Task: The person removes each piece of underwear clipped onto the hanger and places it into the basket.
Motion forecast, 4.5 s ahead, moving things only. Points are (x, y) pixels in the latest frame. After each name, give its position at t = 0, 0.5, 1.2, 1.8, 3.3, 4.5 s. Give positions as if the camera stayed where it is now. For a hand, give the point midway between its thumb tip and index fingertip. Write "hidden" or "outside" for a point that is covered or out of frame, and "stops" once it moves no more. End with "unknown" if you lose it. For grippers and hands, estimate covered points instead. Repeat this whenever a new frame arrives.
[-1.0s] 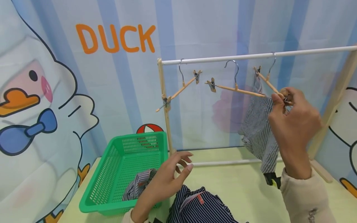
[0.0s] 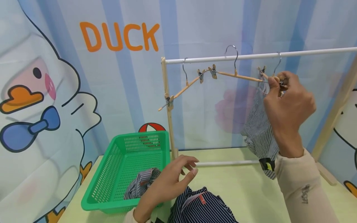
wooden clip hanger: (236, 76) (233, 79) (231, 84) (226, 85) stops
navy striped underwear: (202, 208) (202, 208) (202, 208) (212, 207) (213, 209) (210, 200)
left hand: (197, 162) (200, 166) (203, 191) (202, 205) (204, 209) (200, 188)
right hand: (266, 78) (262, 79) (258, 82) (240, 92) (246, 99) (259, 117)

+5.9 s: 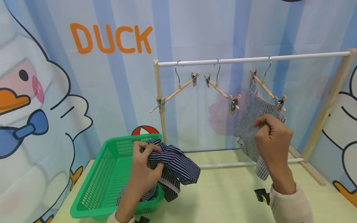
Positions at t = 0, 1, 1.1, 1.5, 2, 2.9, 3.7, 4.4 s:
navy striped underwear: (170, 166) (147, 157) (144, 156) (137, 155) (130, 156) (137, 168) (133, 174) (135, 176)
left hand: (162, 153) (140, 144) (138, 144) (130, 142) (124, 142) (133, 152) (123, 160) (128, 162)

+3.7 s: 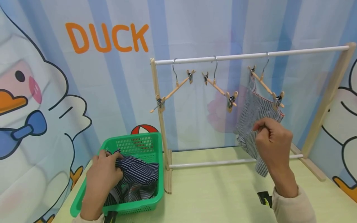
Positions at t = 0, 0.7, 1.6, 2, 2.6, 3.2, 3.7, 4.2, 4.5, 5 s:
navy striped underwear: (132, 173) (134, 175) (140, 173) (140, 172) (135, 174) (123, 179) stops
wooden clip hanger: (263, 83) (263, 83) (263, 83) (263, 83) (261, 84) (263, 84) (260, 82) (261, 79) (262, 83) (258, 93)
light gray striped underwear: (250, 123) (250, 123) (250, 123) (250, 123) (252, 126) (255, 126) (253, 125) (252, 123) (253, 127) (254, 136)
left hand: (122, 159) (127, 161) (141, 162) (143, 164) (154, 164) (166, 162) (173, 160) (176, 158) (177, 157) (179, 154)
right hand: (254, 127) (256, 128) (274, 105) (270, 97) (262, 92) (260, 96) (261, 96) (264, 97) (267, 101) (268, 112)

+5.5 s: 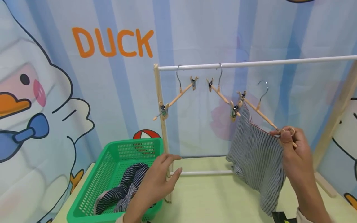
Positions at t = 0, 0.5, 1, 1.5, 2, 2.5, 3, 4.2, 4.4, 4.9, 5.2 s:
wooden clip hanger: (258, 111) (247, 119) (234, 128) (224, 135) (216, 143) (208, 156) (206, 159) (206, 158) (206, 158) stops
light gray striped underwear: (257, 157) (251, 165) (245, 170) (241, 173) (235, 179) (229, 187) (222, 194) (217, 194) stops
left hand: (181, 161) (180, 158) (179, 156) (175, 153) (172, 148) (170, 146) (171, 151) (168, 152) (169, 153) (170, 153) (171, 154)
right hand: (271, 130) (266, 137) (260, 142) (255, 146) (255, 151) (251, 156) (253, 157) (251, 147) (252, 147) stops

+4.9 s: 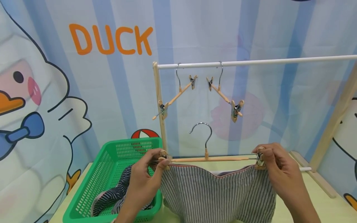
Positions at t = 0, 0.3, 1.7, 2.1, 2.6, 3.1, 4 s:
light gray striped underwear: (218, 195) (220, 195) (220, 196) (221, 197) (199, 201) (185, 202) (185, 202)

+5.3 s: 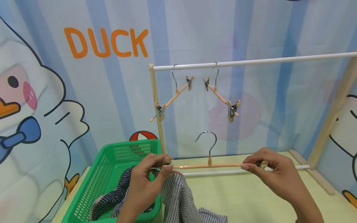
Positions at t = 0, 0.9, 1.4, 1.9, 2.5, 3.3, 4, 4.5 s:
light gray striped underwear: (184, 203) (182, 205) (182, 205) (182, 205) (182, 206) (193, 209) stops
right hand: (239, 162) (238, 165) (238, 166) (238, 166) (239, 167) (241, 165) (245, 152) (248, 152)

